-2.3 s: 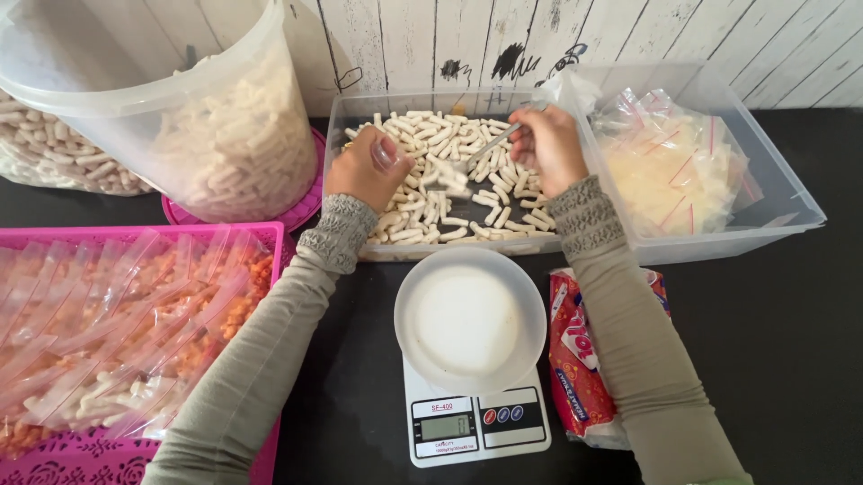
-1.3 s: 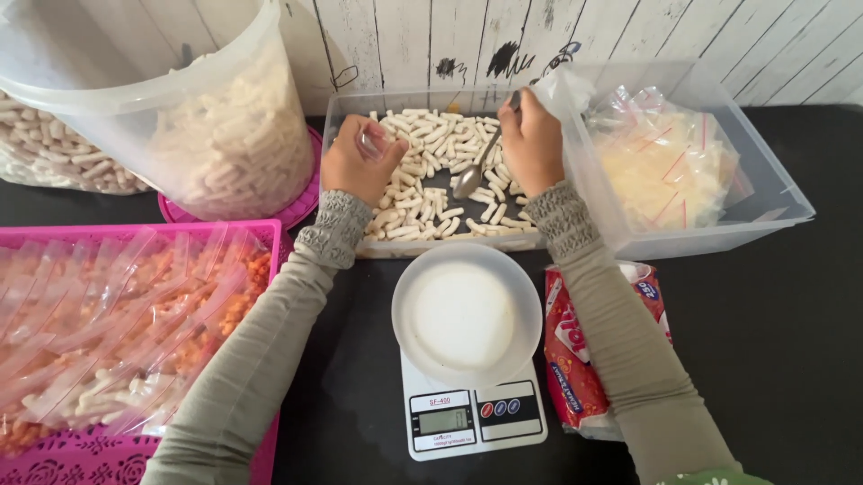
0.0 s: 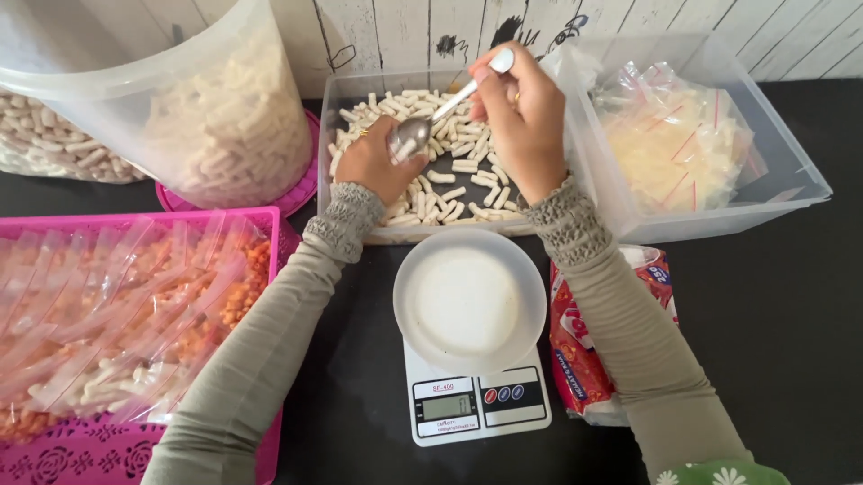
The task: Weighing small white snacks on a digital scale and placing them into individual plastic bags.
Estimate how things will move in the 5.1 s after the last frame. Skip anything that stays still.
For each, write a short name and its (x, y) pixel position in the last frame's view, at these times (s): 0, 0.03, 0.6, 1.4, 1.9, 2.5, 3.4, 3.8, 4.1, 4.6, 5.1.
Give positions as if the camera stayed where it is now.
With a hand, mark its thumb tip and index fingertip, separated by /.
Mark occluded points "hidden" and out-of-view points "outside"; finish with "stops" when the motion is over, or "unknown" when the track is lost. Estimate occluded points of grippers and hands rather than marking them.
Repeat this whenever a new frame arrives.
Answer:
metal spoon: (442, 110) (444, 107) (476, 138) (488, 100) (450, 90) (426, 117) (484, 131) (458, 153) (470, 114) (444, 77) (420, 118)
small clear zip bag: (401, 145) (400, 146) (370, 128) (371, 131) (399, 140) (399, 146) (383, 137) (375, 135) (380, 141) (382, 132) (398, 146)
left hand: (426, 157)/(402, 140) (425, 156)/(399, 143) (403, 123)/(384, 122) (399, 144)/(383, 134) (420, 148)/(398, 138) (433, 147)/(412, 134) (404, 132)/(397, 130) (407, 139)/(389, 129) (403, 147)/(393, 140) (416, 141)/(399, 130) (433, 147)/(416, 129)
right hand: (482, 71)/(472, 77) (488, 67)/(476, 73) (508, 94)/(499, 102) (534, 63)/(523, 69) (496, 55)/(487, 65) (460, 82)/(448, 91) (503, 77)/(501, 88) (493, 117)/(483, 120) (526, 65)/(518, 74) (490, 49)/(476, 52) (442, 88)/(434, 93)

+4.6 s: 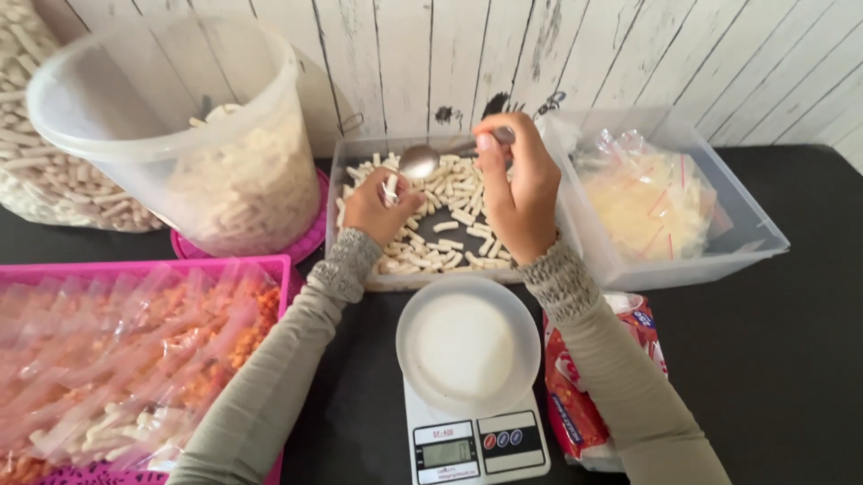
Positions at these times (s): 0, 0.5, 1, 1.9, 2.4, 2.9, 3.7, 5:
metal spoon: (450, 151) (429, 183) (467, 142) (482, 228) (452, 255) stops
small clear zip bag: (391, 191) (406, 203) (412, 199) (408, 190) (457, 333) (474, 332) (473, 333) (456, 351)
left hand: (421, 199)/(406, 189) (437, 205)/(422, 188) (421, 193)/(436, 183) (422, 181)/(430, 179) (368, 294)/(381, 289) (333, 339)/(360, 337) (329, 340)/(364, 340) (444, 364)/(409, 309)
right hand: (489, 131)/(477, 132) (448, 159)/(442, 163) (528, 119)/(514, 121) (490, 218)/(493, 225) (471, 290)/(470, 285) (521, 284)/(510, 279) (549, 295)/(527, 290) (476, 329)/(476, 318)

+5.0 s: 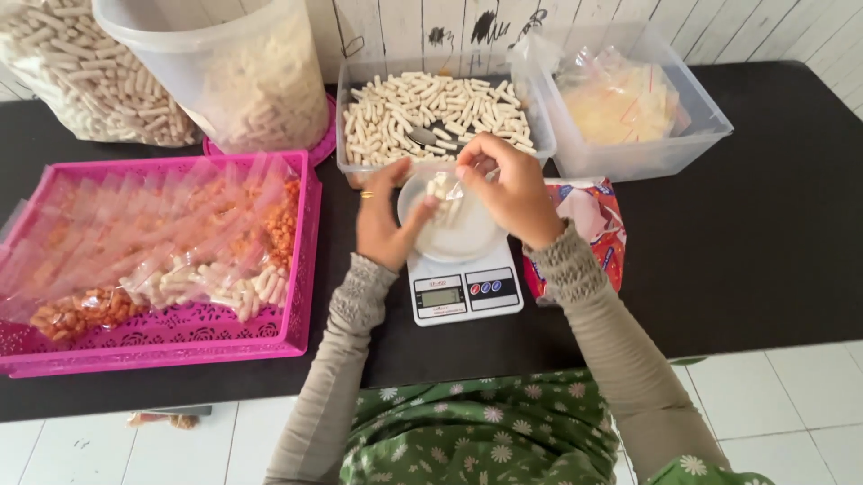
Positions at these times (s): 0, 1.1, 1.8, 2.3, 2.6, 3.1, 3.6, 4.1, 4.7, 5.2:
small clear zip bag: (444, 193) (388, 113) (389, 112) (415, 99) (456, 155) (463, 198) (463, 198) (462, 197) (444, 192) (444, 202)
left hand: (434, 198)/(407, 160) (406, 115)/(389, 105) (412, 126)/(386, 107) (440, 126)/(418, 82) (365, 103)/(388, 88) (344, 192)/(364, 187) (345, 190)/(367, 189) (344, 191)/(366, 189) (361, 181)/(370, 180) (439, 180)/(435, 177)
right hand: (457, 168)/(457, 160) (428, 144)/(421, 137) (393, 95)/(392, 89) (421, 104)/(423, 88) (468, 137)/(470, 126) (518, 149)/(520, 131) (542, 155)/(532, 150) (475, 179)/(481, 150) (437, 218)/(453, 184) (460, 183)/(472, 155)

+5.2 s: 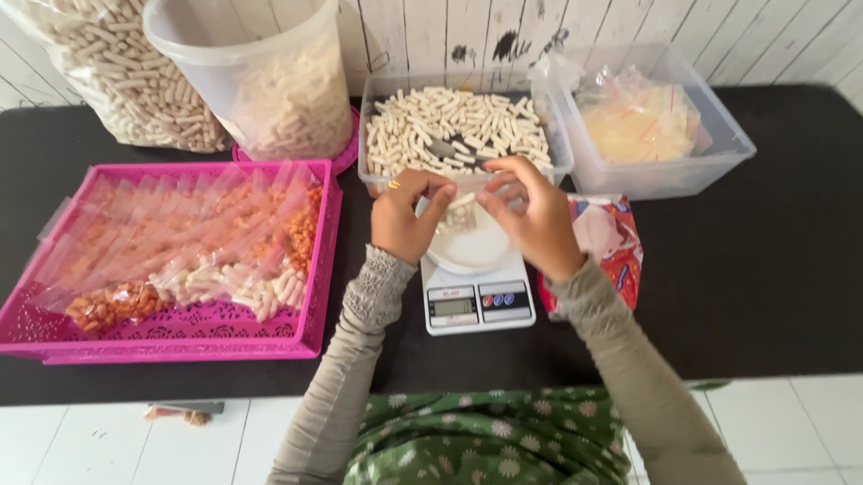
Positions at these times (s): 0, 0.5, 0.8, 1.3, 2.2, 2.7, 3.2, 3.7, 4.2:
small clear zip bag: (460, 212) (377, 253) (271, 258) (274, 225) hidden hidden hidden hidden hidden
small clear zip bag: hidden hidden hidden hidden hidden hidden (632, 109) (586, 79) (454, 93)
left hand: (455, 190)/(451, 186) (370, 243)/(369, 237) (167, 255)/(191, 254) (207, 254)/(213, 252) (514, 119)/(534, 104) (574, 141)/(583, 133) (596, 131)/(595, 116) (572, 65)/(576, 60) (456, 94)/(450, 85)
right hand: (476, 193)/(488, 166) (386, 230)/(381, 222) (269, 238)/(263, 231) (279, 250)/(274, 249) (638, 98)/(633, 112) (606, 164)/(600, 144) (641, 115)/(639, 110) (599, 79)/(607, 66) (453, 80)/(449, 74)

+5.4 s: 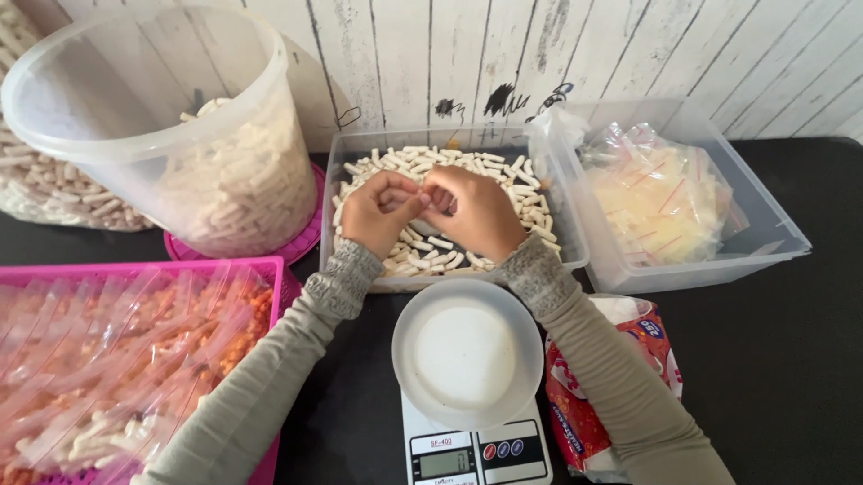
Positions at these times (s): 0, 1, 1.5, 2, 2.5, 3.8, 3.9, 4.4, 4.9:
metal spoon: (431, 232) (431, 232) (431, 232) (431, 232) (431, 232) (431, 232) (457, 238) (464, 214) (447, 233)
small clear zip bag: (423, 210) (424, 216) (424, 223) (424, 224) (423, 222) (389, 205) (388, 201) (375, 192) (372, 192)
left hand: (422, 199)/(416, 186) (420, 199)/(413, 189) (450, 238)/(426, 188) (429, 230)/(420, 210) (440, 238)/(424, 208) (420, 220)/(391, 202) (421, 219)/(388, 197) (417, 206)/(374, 182) (404, 205)/(375, 186)
right hand: (418, 208)/(422, 197) (434, 201)/(427, 194) (435, 209)/(417, 217) (423, 235)/(429, 239) (425, 233)/(416, 228) (465, 226)/(466, 233) (475, 250)/(486, 251) (487, 208)/(477, 208) (457, 231)/(448, 227)

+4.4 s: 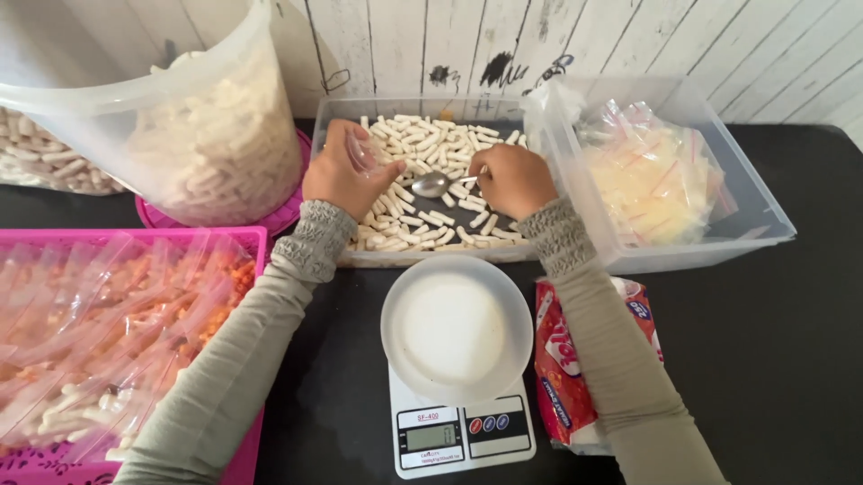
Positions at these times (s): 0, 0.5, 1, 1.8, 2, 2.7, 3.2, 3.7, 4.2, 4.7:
metal spoon: (456, 181) (440, 201) (442, 155) (412, 168) (412, 157) (441, 188) (450, 151) (412, 154) (422, 158) (422, 156)
small clear zip bag: (364, 154) (361, 154) (379, 167) (385, 171) (377, 165) (365, 160) (368, 162) (378, 165) (383, 169) (376, 164)
left hand: (408, 170)/(364, 143) (394, 169)/(364, 148) (400, 180)/(380, 169) (420, 181)/(394, 165) (412, 177)/(392, 159) (399, 172)/(377, 157) (397, 183)/(374, 167) (418, 176)/(385, 159) (422, 181)/(401, 160) (415, 171)/(383, 150)
right hand: (479, 175)/(470, 175) (448, 198)/(439, 193) (469, 162)/(465, 153) (440, 153)/(425, 163) (457, 134)/(440, 143) (464, 188)/(453, 183) (496, 154)/(483, 148) (460, 154)/(445, 149) (456, 153)/(434, 155) (458, 153)/(440, 158)

